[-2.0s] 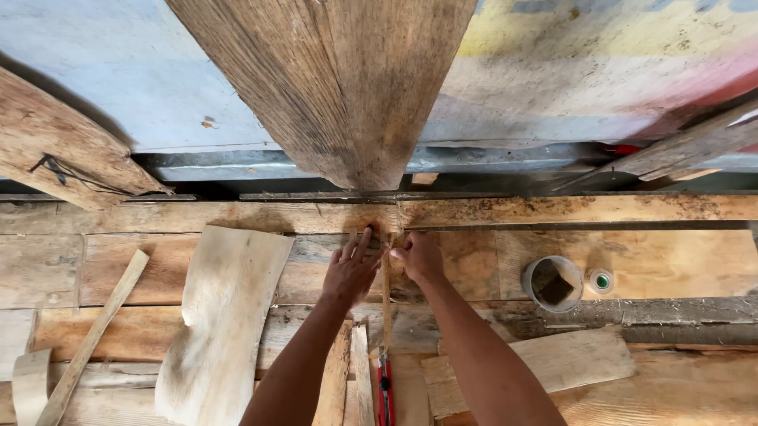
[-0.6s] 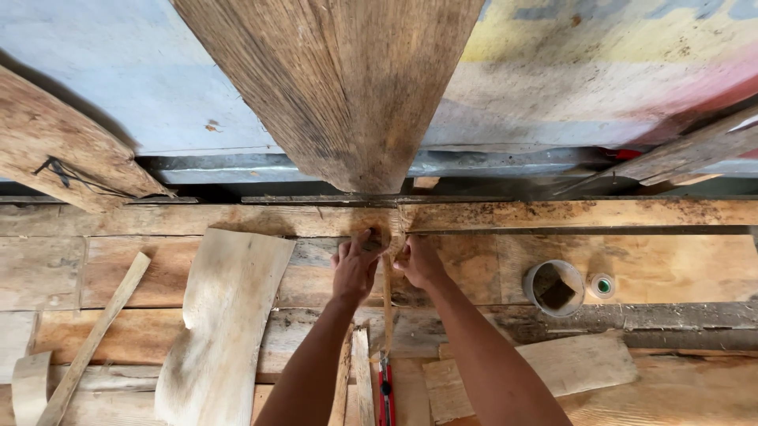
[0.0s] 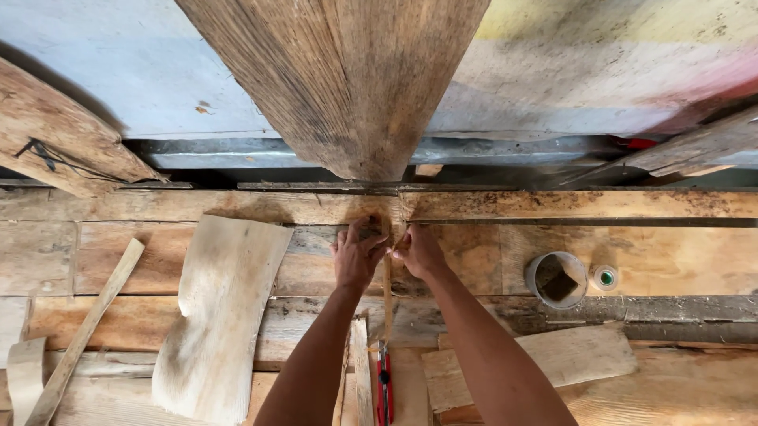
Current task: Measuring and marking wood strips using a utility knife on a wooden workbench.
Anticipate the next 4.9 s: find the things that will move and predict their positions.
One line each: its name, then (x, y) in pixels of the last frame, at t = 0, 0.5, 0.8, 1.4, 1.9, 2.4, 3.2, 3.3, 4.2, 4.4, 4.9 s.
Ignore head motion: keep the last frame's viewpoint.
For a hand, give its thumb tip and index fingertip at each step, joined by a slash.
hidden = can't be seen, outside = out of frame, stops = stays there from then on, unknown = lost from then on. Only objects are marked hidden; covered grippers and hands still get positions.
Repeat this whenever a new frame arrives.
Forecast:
left hand: (389, 252)/(386, 237) (388, 256)/(387, 238) (391, 263)/(386, 239) (392, 268)/(386, 237) (394, 268)/(386, 237) (390, 274)/(388, 236) (391, 276)/(387, 231) (388, 278)/(387, 232) stops
right hand: (394, 253)/(407, 245) (394, 252)/(407, 246) (394, 253)/(407, 246) (395, 251)/(407, 246) (395, 280)/(410, 276) (392, 279)/(410, 271) (395, 278)/(411, 268) (393, 278)/(410, 269) (385, 262)/(413, 267) (384, 264)/(414, 268) (394, 285)/(409, 269)

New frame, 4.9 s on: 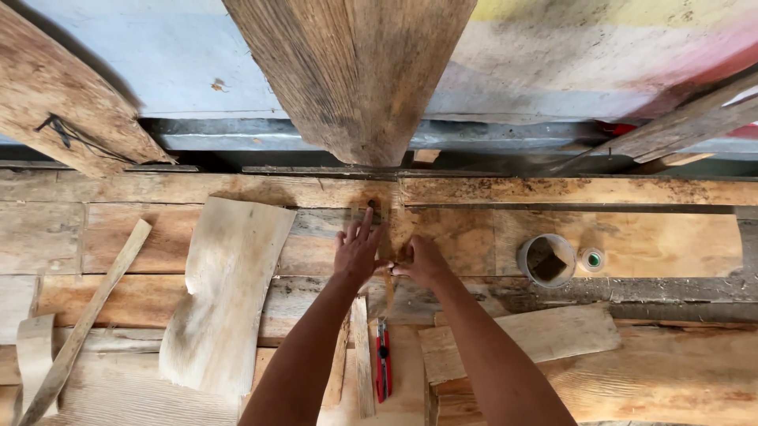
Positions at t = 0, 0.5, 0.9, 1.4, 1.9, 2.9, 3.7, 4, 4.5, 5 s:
thin brown tape strip: (388, 288) (389, 290) (388, 292) (389, 294) (392, 295) (384, 293) (388, 294) (400, 297) (354, 297) (357, 262)
left hand: (388, 268)/(384, 222) (390, 284)/(386, 220) (390, 289)/(385, 221) (393, 291)/(385, 220) (392, 295)/(387, 231) (377, 270)/(373, 271) (390, 301)/(387, 303) (411, 304)/(408, 306) (366, 282)/(366, 291) (359, 266)/(361, 274)
right hand: (394, 271)/(408, 255) (397, 270)/(409, 253) (398, 271)/(410, 253) (388, 261)/(407, 255) (384, 261)/(394, 262) (385, 277)/(411, 245) (383, 282)/(414, 236) (381, 280)/(415, 238) (385, 283)/(412, 237) (384, 271)/(412, 251)

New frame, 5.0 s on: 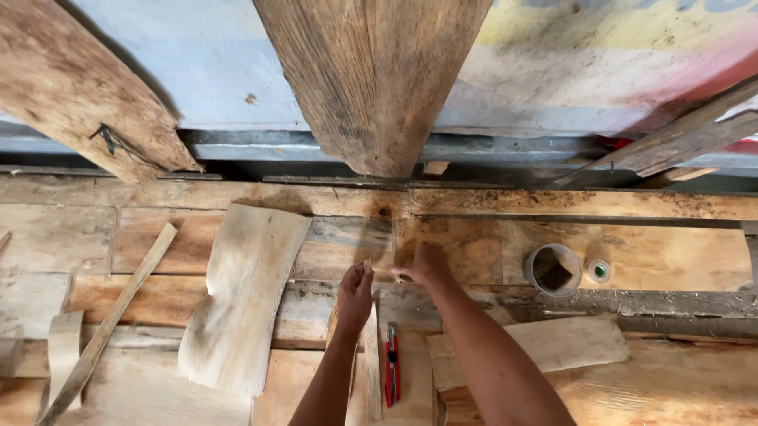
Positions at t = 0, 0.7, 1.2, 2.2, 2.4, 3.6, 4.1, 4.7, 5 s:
thin brown tape strip: (367, 265) (370, 266) (367, 263) (368, 267) (367, 266) (407, 359) (416, 383) (449, 389) (462, 391)
left hand: (368, 269)/(370, 277) (373, 274)/(372, 273) (371, 273)/(371, 278) (371, 273)/(372, 275) (371, 274)/(373, 277) (406, 381)/(409, 368) (415, 422)/(413, 397) (442, 422)/(441, 419) (474, 421)/(472, 410)
right hand: (393, 275)/(420, 257) (396, 261)/(427, 257) (395, 249)/(427, 241) (391, 273)/(423, 255) (390, 276)/(423, 258) (415, 379)/(410, 375) (418, 408)/(420, 412) (457, 412)/(458, 421) (483, 412)/(478, 409)

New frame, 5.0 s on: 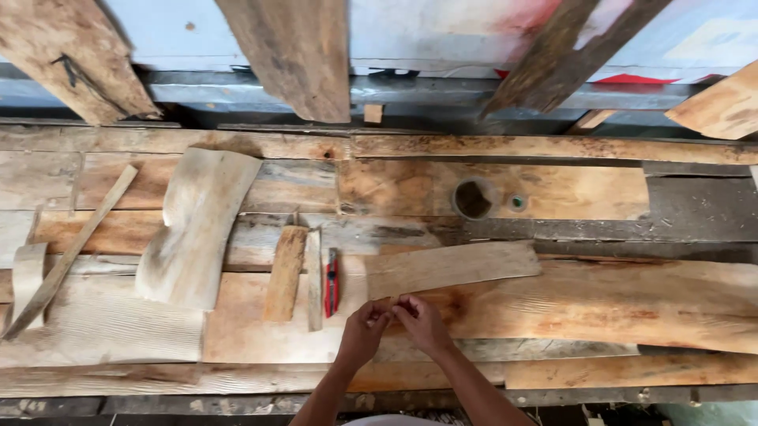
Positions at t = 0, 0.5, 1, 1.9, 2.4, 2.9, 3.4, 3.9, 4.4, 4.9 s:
thin brown tape strip: (391, 306) (399, 299) (423, 292) (430, 286) (429, 295) stops
long speckled veneer strip: (557, 148) (557, 148) (557, 148) (557, 148) (557, 148) (559, 153) (555, 155) (562, 151) (543, 155) (543, 156)
left hand: (388, 315)/(388, 308) (405, 304)/(401, 302) (428, 302)/(423, 302) (437, 281)/(432, 275) (432, 204)/(431, 194) (430, 173)/(432, 155) (433, 174)/(428, 158) stops
right hand: (396, 307)/(394, 307) (458, 307)/(451, 305) (457, 311)/(451, 308) (464, 298)/(461, 298) (494, 200)/(492, 195) (486, 164)/(491, 144) (478, 176)/(484, 152) (479, 179)/(489, 147) (478, 183)/(485, 155) (479, 185)/(487, 156)

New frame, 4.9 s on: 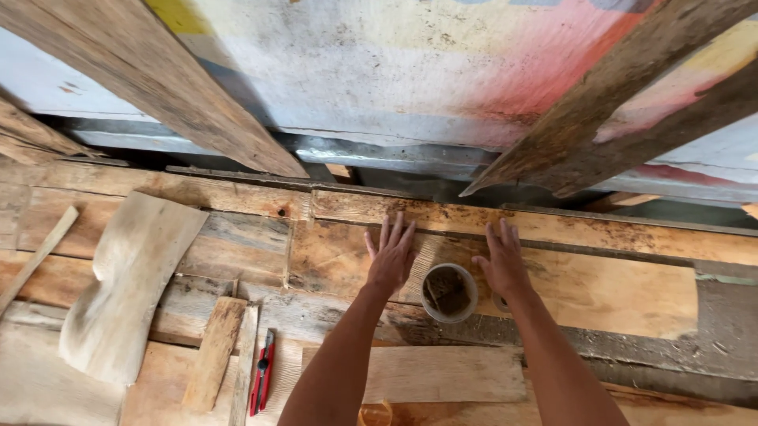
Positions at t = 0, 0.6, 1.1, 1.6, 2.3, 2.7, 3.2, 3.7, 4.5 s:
long speckled veneer strip: (563, 230) (580, 227) (582, 229) (555, 228) (568, 229) (566, 227) (553, 208) stops
left hand: (417, 250)/(413, 221) (417, 246)/(415, 218) (420, 247)/(418, 219) (413, 248)/(414, 222) (414, 258)/(415, 225) (414, 256)/(415, 224) (408, 259)/(412, 223) (367, 343)/(367, 322) (323, 345)/(322, 338)
right hand: (474, 258)/(489, 224) (476, 253)/(489, 239) (478, 254)/(492, 236) (476, 255)/(487, 242) (477, 256)/(491, 242) (477, 255)/(489, 241) (509, 281)/(512, 282) (425, 404)/(430, 340) (444, 365)/(449, 357)

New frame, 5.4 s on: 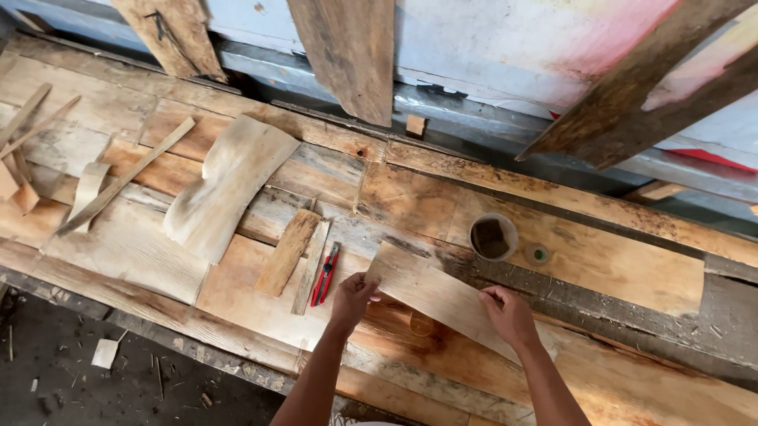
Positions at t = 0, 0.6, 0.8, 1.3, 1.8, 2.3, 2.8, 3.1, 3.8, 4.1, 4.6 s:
left hand: (378, 279)/(379, 280) (353, 292)/(353, 287) (347, 302)/(341, 306) (341, 324)/(343, 322) (325, 325)/(325, 323) (250, 290)/(253, 285) (203, 279)/(209, 276) (195, 273)/(203, 271) (132, 232)/(139, 232) (79, 190)/(83, 191) (16, 191)/(5, 175)
right hand: (482, 295)/(482, 294) (465, 315)/(470, 315) (446, 325)/(452, 328) (410, 336)/(417, 341) (379, 345)/(380, 335) (287, 299)/(295, 291) (244, 298)/(254, 286) (239, 294)/(250, 282) (190, 253)/(200, 242) (129, 218)/(140, 210) (49, 214)/(59, 205)

